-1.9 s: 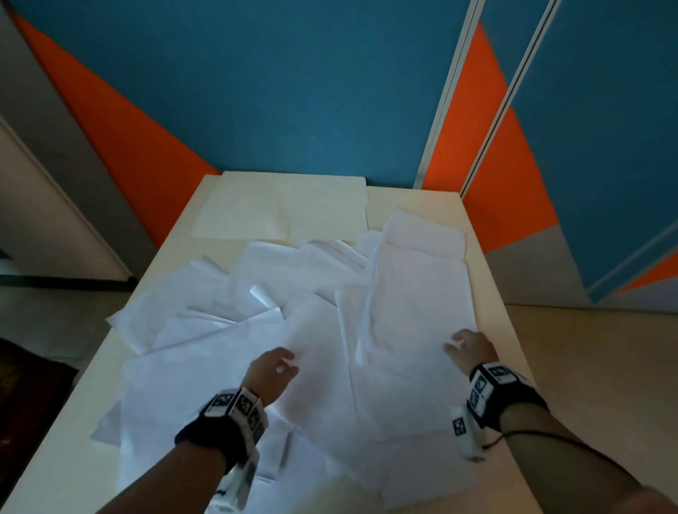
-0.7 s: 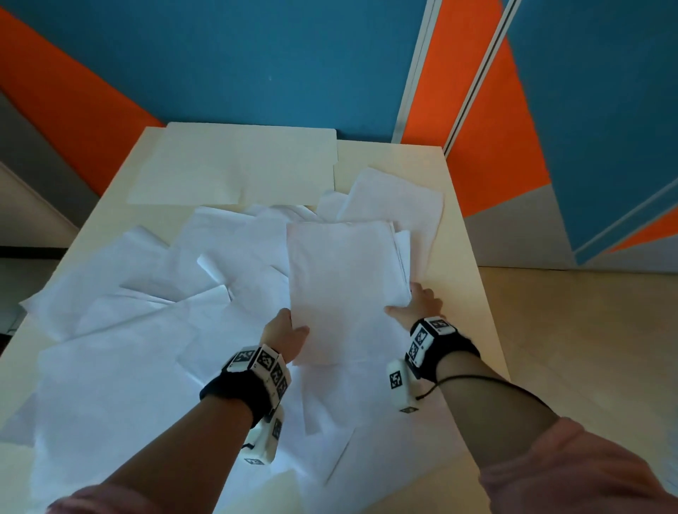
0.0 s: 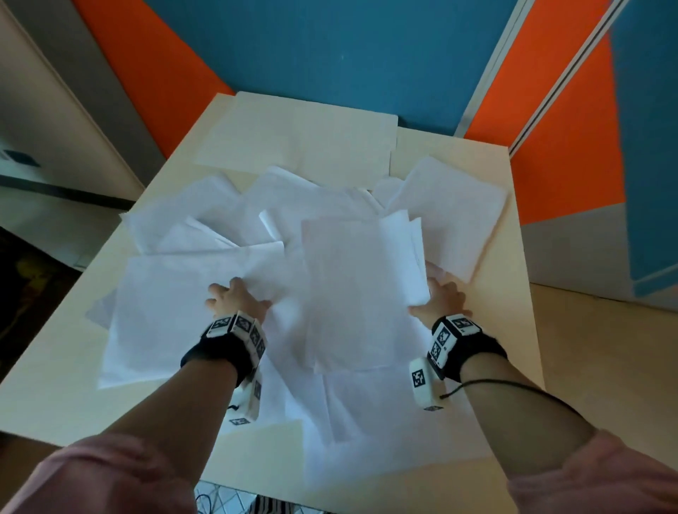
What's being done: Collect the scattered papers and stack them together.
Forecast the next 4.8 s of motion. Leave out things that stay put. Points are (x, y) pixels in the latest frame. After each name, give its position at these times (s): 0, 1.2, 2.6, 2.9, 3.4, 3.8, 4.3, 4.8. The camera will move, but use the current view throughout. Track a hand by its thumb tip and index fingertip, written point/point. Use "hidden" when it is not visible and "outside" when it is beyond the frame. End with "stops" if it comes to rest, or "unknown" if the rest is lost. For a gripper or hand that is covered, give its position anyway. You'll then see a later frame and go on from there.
stack of white papers: (360, 295) (365, 307) (316, 325) (317, 318) (277, 307) (258, 308) (264, 314) (251, 315)
white paper sheet: (185, 309) (232, 312) (208, 346) (221, 315) (198, 311) hidden hidden hidden
white paper sheet: hidden hidden (279, 265) (279, 265) (279, 265) (279, 265) (309, 319) (279, 315)
left hand: (269, 300)/(241, 288) (229, 307)/(209, 287) (219, 278)/(207, 269) (187, 283)/(172, 287) (205, 279)/(193, 290) (201, 305)/(193, 298) (208, 314)/(199, 306) (200, 311)/(174, 297)
right hand: (413, 309)/(428, 283) (407, 349)/(443, 339) (372, 318)/(388, 303) (369, 317)/(396, 291) (326, 317)/(346, 301) (364, 300)/(383, 284) (421, 319)/(433, 311) (408, 318)/(411, 309)

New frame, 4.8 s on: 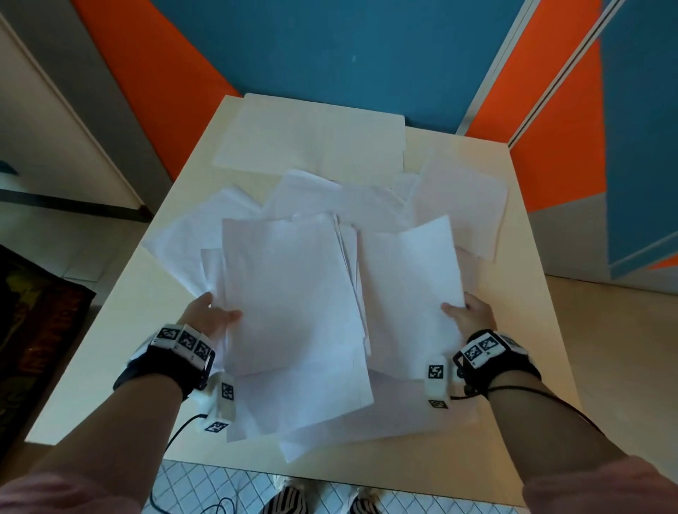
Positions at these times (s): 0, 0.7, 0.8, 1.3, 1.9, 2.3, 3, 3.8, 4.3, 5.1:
stack of white papers: (293, 313) (275, 326) (300, 321) (300, 316) (308, 307) (341, 318) (389, 312) (446, 309) (432, 316) (407, 302)
white paper sheet: (411, 299) (340, 291) (318, 307) hidden hidden hidden hidden hidden hidden hidden
left hand: (242, 312)/(210, 300) (234, 275)/(226, 293) (244, 271)/(234, 296) (253, 315)/(234, 309) (260, 313)/(244, 308) (294, 317)/(277, 305) (256, 288)/(225, 254) (321, 241)/(301, 244) (310, 232)/(305, 232) (272, 277)/(238, 289)
right hand: (444, 306)/(444, 298) (385, 293)/(386, 287) (360, 297)/(363, 293) (383, 319)/(383, 286) (400, 303)/(411, 296) (396, 289)/(387, 305) (424, 335)/(429, 327) (467, 336)/(477, 336) (466, 337)/(474, 336) (450, 318)/(456, 312)

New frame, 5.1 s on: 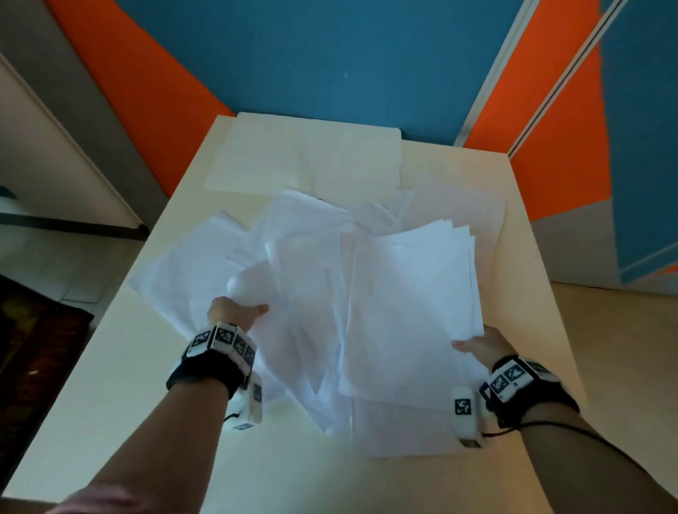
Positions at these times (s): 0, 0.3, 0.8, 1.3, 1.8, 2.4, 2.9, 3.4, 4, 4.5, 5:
stack of white papers: (408, 326) (406, 330) (377, 317) (352, 314) (365, 333) (338, 347) (337, 340) (338, 330) stops
white paper sheet: (458, 214) (458, 214) (458, 214) (458, 214) (458, 214) (458, 214) (473, 237) (480, 244) (473, 247) (545, 183) (602, 233)
left hand: (265, 305)/(230, 318) (285, 292)/(268, 291) (286, 269)/(279, 289) (314, 322)/(308, 308) (253, 320)/(229, 325) (293, 320)/(264, 312) (286, 319)/(260, 300) (284, 315)/(262, 296) (286, 316)/(264, 297) (286, 314)/(263, 299) (289, 314)/(259, 302)
right hand: (453, 343)/(460, 336) (452, 346)/(457, 334) (425, 326)/(429, 311) (393, 316)/(402, 295) (413, 326)/(423, 316) (421, 288)/(424, 290) (457, 288)/(454, 282) (423, 306)/(429, 289) (468, 291)/(494, 289) (528, 254)/(550, 254) (520, 279)/(522, 293)

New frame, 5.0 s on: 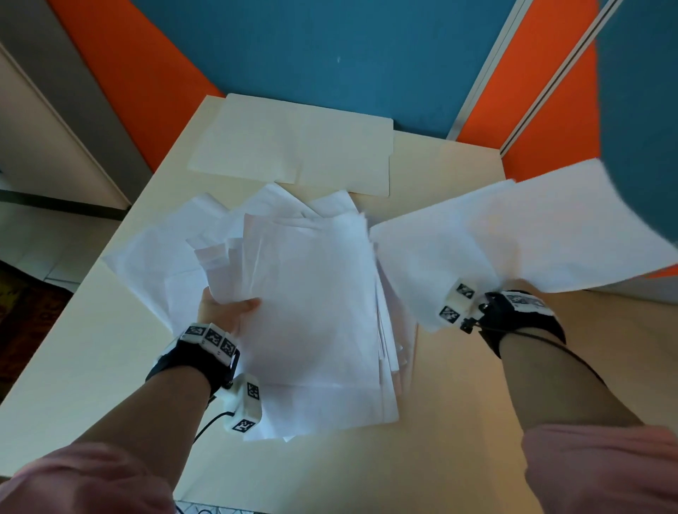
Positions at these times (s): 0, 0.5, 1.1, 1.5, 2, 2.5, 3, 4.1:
stack of white papers: (312, 318) (284, 318) (306, 322) (295, 326) (302, 325) (324, 323) (365, 312) (402, 323)
white paper sheet: (572, 228) (411, 237) hidden hidden hidden hidden hidden hidden
left hand: (263, 299)/(236, 287) (259, 306)/(249, 291) (259, 288)/(238, 285) (249, 301)/(231, 300) (245, 304)/(226, 299) (264, 297)/(249, 298) (219, 313)/(167, 312) (240, 288)/(225, 272)
right hand: (495, 274)/(498, 288) (420, 288)/(434, 290) (364, 323)/(367, 322) (400, 289)/(404, 273) (393, 307)/(394, 302) (376, 285)/(378, 296) (401, 314)/(410, 305) (434, 330)/(448, 324)

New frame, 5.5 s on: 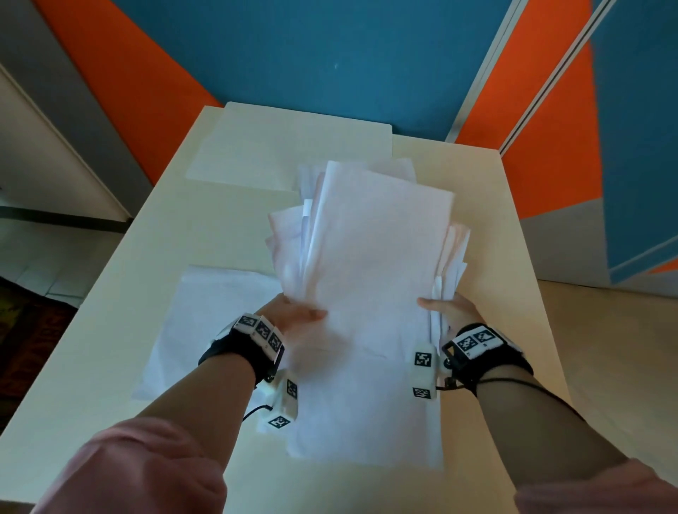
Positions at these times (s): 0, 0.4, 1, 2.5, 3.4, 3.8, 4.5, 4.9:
stack of white papers: (369, 307) (370, 336) (373, 339) (321, 344) (317, 337) (332, 351) (317, 284) (324, 296)
white paper sheet: (201, 323) (201, 323) (242, 340) hidden hidden hidden hidden hidden
left hand: (328, 319)/(322, 313) (325, 288)/(318, 294) (238, 295)/(224, 290) (265, 276)/(244, 286) (264, 319)/(259, 314) (288, 326)/(278, 328) (279, 313)/(259, 299) (251, 296)/(225, 310)
right hand: (411, 300)/(426, 294) (408, 322)/(427, 325) (407, 320)/(433, 324) (404, 299)/(396, 308) (403, 309)/(412, 295) (403, 356)/(411, 329) (406, 314)/(433, 327) (410, 331)/(429, 325)

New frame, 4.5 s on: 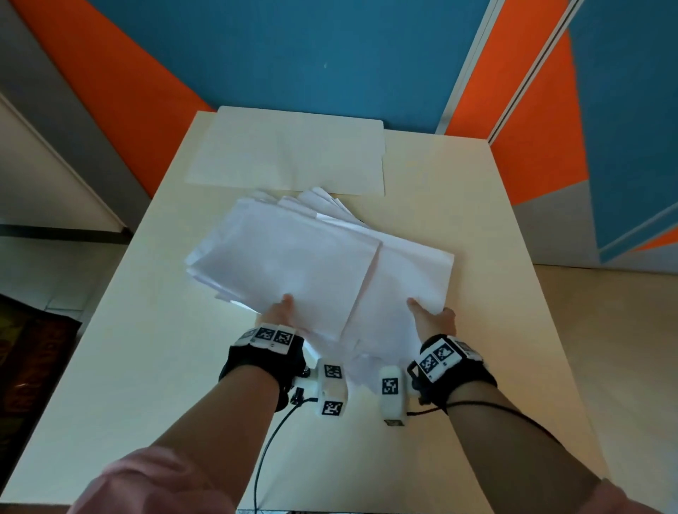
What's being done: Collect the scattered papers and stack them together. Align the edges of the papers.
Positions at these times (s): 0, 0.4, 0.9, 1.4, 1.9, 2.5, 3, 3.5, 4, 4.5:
stack of white papers: (323, 278) (330, 289) (335, 290) (342, 288) (327, 299) (318, 294) (349, 162) (349, 214) (353, 239) (359, 210)
left hand: (288, 308)/(268, 297) (261, 294)/(235, 309) (256, 236)/(240, 242) (254, 236)/(235, 228) (281, 295)/(268, 315) (282, 302)/(279, 291) (306, 221)/(297, 191) (310, 244)/(302, 196) (306, 263)/(310, 215) (314, 219)/(301, 174)
right hand: (411, 301)/(437, 312) (416, 317)/(433, 311) (413, 300)/(430, 307) (424, 264)/(456, 248) (370, 246)/(386, 245) (366, 277)/(375, 263) (419, 211)/(431, 191) (401, 240)/(409, 207) (402, 271)/(407, 245) (404, 244)/(419, 218)

